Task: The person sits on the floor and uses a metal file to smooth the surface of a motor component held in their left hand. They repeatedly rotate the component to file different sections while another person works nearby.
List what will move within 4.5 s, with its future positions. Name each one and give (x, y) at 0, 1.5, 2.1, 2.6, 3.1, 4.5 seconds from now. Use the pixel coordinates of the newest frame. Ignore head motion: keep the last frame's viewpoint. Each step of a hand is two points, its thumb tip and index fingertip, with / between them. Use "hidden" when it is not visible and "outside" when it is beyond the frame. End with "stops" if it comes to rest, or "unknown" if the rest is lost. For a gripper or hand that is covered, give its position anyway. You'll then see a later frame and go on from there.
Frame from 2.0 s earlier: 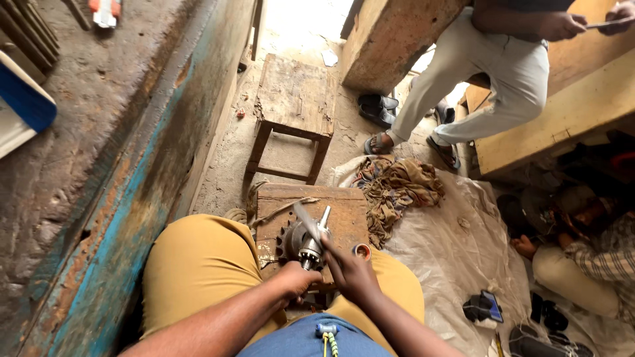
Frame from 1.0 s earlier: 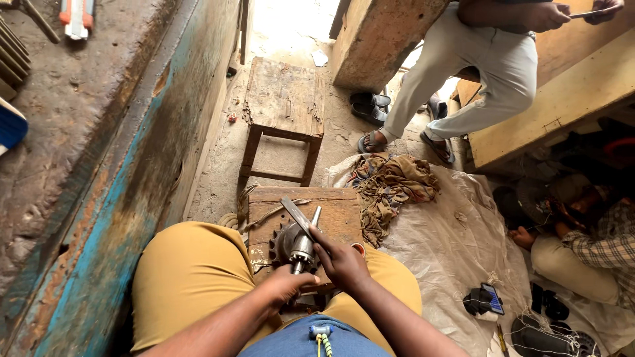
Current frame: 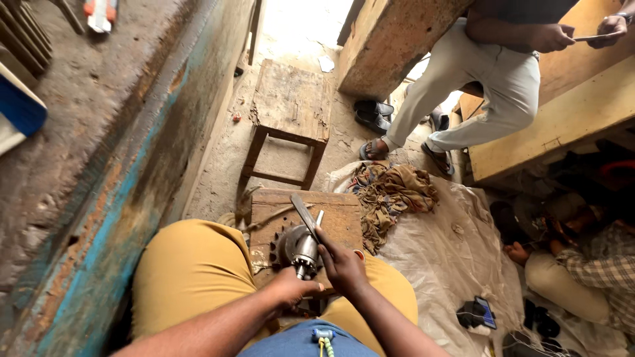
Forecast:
flat metal file: (307, 219) (298, 228) (312, 242) (310, 238) (304, 239) (309, 227)
left hand: (323, 288)/(313, 286) (313, 287)/(308, 289) (317, 285)/(312, 290) (321, 285)/(309, 288) (316, 289)/(309, 293) (311, 290)/(296, 291)
right hand: (322, 250)/(319, 229) (317, 262)/(312, 240) (329, 273)/(323, 252) (324, 271)/(322, 247) (321, 275)/(315, 253) (323, 259)/(319, 239)

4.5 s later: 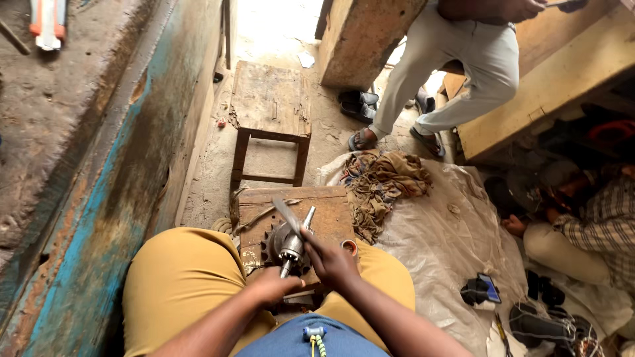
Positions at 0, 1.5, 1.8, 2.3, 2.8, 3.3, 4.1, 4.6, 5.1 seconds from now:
flat metal file: (292, 220) (292, 234) (288, 213) (319, 221) (353, 241) (352, 239) (353, 239) (351, 238) (347, 239)
left hand: (302, 282)/(288, 285) (302, 278)/(297, 285) (304, 277)/(298, 284) (302, 265)/(286, 270) (313, 271)/(293, 222) (327, 242)/(311, 199) (332, 225)/(305, 213) (323, 248)/(318, 210) (319, 271)/(303, 219)
right hand: (308, 250)/(303, 230) (311, 263)/(305, 241) (306, 244)/(303, 222) (329, 249)/(329, 232) (359, 272)/(358, 253) (358, 269)/(356, 250) (355, 271)/(358, 251) stops

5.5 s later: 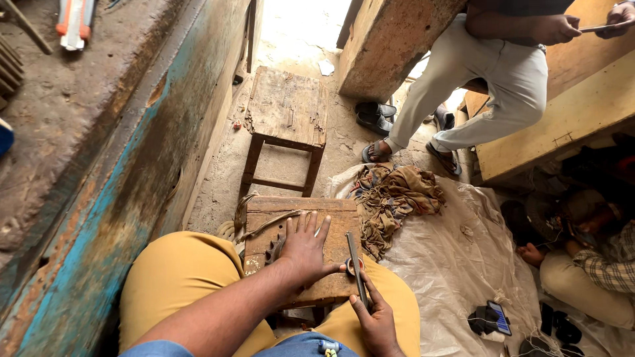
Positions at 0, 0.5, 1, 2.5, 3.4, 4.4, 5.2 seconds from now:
flat metal file: (355, 263) (358, 266) (344, 265) (320, 267) (309, 256) (306, 247) (305, 254)
left hand: (346, 269)/(326, 216) (351, 241)/(319, 202) (316, 217)/(299, 202) (306, 248)/(295, 244) (294, 236)/(287, 234) (290, 226)/(285, 218) (292, 232)/(286, 232)
right hand: (352, 300)/(361, 272) (354, 299)/(362, 273) (351, 299)/(352, 277) (338, 304)/(334, 281) (325, 284)/(319, 261) (321, 279)/(317, 258) (318, 285)/(314, 264)

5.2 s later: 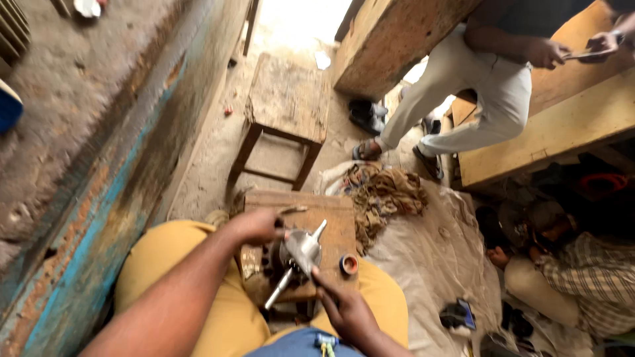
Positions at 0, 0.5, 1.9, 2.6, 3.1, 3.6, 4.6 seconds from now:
flat metal file: (302, 258) (302, 244) (304, 238) (291, 260) (301, 245) (319, 267) (323, 277)
left hand: (288, 234)/(281, 233) (290, 225)/(284, 226) (291, 215)/(287, 216) (274, 234)/(270, 238) (286, 218)/(281, 224) (299, 294)/(269, 273) (294, 279)/(301, 294)
right hand: (317, 290)/(314, 269) (318, 279)/(315, 259) (315, 265)/(313, 245) (317, 293)/(309, 269) (317, 281)/(312, 259) (337, 302)/(334, 278) (345, 311)/(338, 289)

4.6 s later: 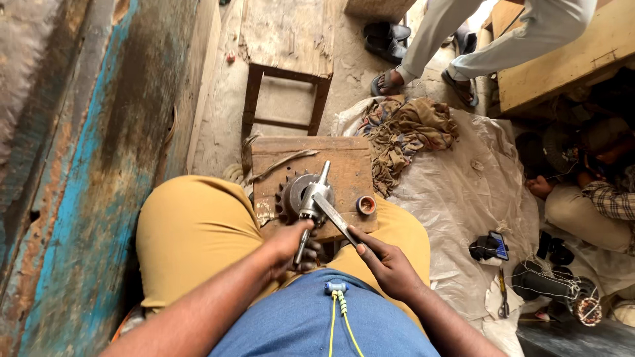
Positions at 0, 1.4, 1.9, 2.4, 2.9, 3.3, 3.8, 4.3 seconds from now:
flat metal file: (334, 217) (302, 171) (299, 171) (301, 175) (299, 176) (297, 168) (303, 166) (304, 169)
left hand: (307, 221)/(315, 235) (318, 237)/(312, 239) (318, 237)/(312, 238) (318, 234)/(311, 238) (317, 232)/(312, 237) (315, 227)/(311, 233) (318, 234)/(309, 240) (320, 235)/(310, 243)
right hand: (357, 248)/(350, 228) (323, 199)/(317, 180) (321, 201)/(315, 182) (323, 205)/(316, 186) (321, 210)/(315, 190) (318, 199)/(313, 179) (324, 199)/(319, 178) (325, 205)/(320, 186)

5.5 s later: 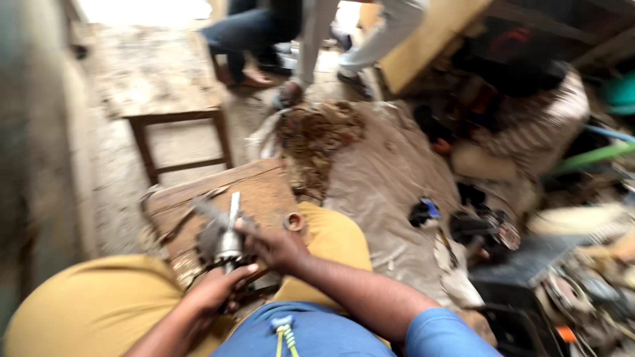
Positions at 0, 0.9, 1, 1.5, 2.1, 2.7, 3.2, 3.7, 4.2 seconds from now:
flat metal file: (220, 217) (225, 232) (223, 218) (208, 232) (209, 219) (217, 211) (214, 208) (212, 211) (215, 219)
left hand: (252, 268)/(240, 286) (256, 266)/(248, 276) (257, 265)/(250, 273) (256, 265)/(254, 273) (257, 267)/(252, 275) (259, 269)/(254, 277) (258, 267)/(250, 276) stops
right hand: (250, 247)/(238, 225) (256, 256)/(247, 235) (247, 240)/(239, 221) (240, 253)/(228, 235) (243, 243)/(232, 224) (247, 238)/(238, 220) (244, 232)/(233, 214) (242, 235)/(233, 217) (247, 243)/(236, 226)

